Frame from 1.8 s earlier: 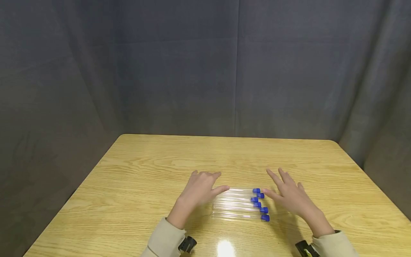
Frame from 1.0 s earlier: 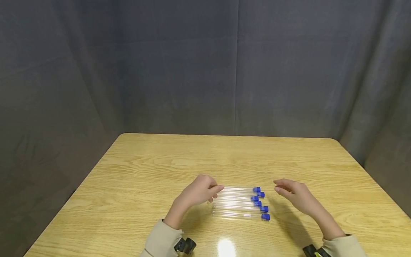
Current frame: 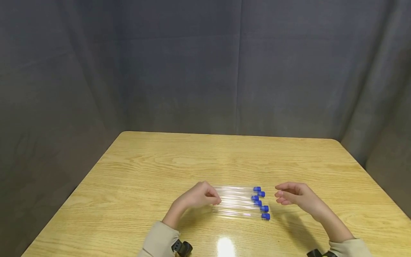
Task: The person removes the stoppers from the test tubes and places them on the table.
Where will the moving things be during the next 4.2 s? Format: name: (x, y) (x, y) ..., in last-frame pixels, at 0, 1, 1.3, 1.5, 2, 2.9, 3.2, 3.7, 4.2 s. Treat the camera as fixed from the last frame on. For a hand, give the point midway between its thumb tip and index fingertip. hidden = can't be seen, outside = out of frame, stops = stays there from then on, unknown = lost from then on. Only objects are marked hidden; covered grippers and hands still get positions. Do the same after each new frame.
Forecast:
clear test tube: (239, 214) (239, 214) (238, 213) (238, 213) (238, 217) (238, 208) (241, 199) (243, 183) (243, 178)
blue stopper: (266, 216) (266, 216) (265, 215) (265, 215) (265, 220) (265, 219) (269, 210) (273, 187) (274, 180)
left hand: (219, 198) (218, 206) (217, 208) (216, 209) (214, 210) (221, 194) (220, 188) (219, 176) (217, 173)

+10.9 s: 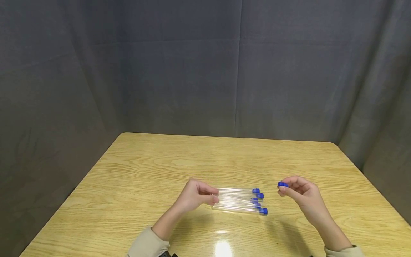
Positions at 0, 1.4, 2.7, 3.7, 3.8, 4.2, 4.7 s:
clear test tube: (236, 199) (237, 210) (237, 213) (237, 215) stops
blue stopper: (283, 185) (281, 186) (279, 189) (277, 191) (277, 191) (277, 193) (276, 198)
left hand: (219, 192) (219, 202) (217, 208) stops
right hand: (277, 183) (276, 184) (274, 187) (272, 190) (272, 190) (272, 191) (270, 196)

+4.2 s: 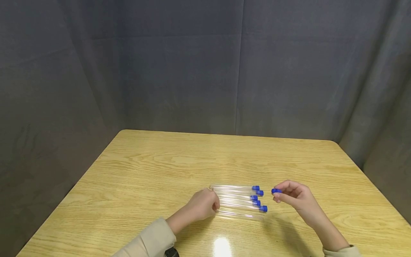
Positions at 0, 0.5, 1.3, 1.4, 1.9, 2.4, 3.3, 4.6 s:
blue stopper: (277, 191) (276, 196) (276, 205) (275, 207) (274, 217) (273, 223) stops
left hand: (216, 205) (216, 204) (212, 200) (211, 199) (210, 196) (211, 197) (218, 192) (220, 198)
right hand: (272, 189) (270, 194) (271, 201) (271, 203) (269, 214) (270, 220) stops

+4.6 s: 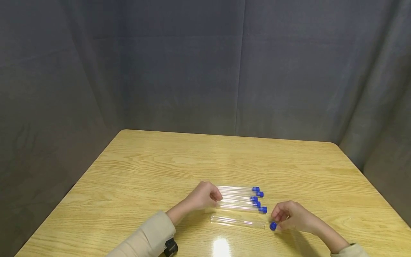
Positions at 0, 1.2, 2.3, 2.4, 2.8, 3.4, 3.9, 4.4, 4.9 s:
clear test tube: (236, 207) (235, 209) (236, 209) (236, 209) (236, 208) (237, 207) (239, 198) (241, 192) (246, 194)
blue stopper: (263, 209) (262, 211) (263, 212) (263, 212) (263, 212) (263, 214) (266, 203) (269, 194) (276, 196)
left hand: (220, 199) (219, 204) (215, 206) (219, 204) (221, 202) (223, 200) (222, 192) (222, 186) (225, 188)
right hand: (271, 219) (270, 219) (271, 219) (271, 218) (271, 214) (273, 205) (277, 195) (274, 186) (272, 191)

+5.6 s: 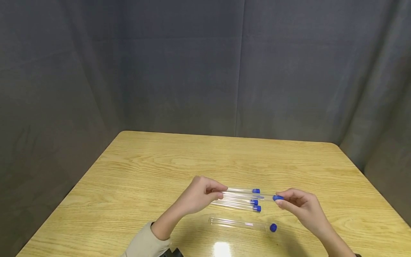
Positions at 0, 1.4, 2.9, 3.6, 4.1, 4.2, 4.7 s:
clear test tube: (247, 196) (245, 194) (239, 205) (238, 211) (237, 215) stops
left hand: (226, 189) (222, 188) (222, 198) (221, 203) (221, 206) stops

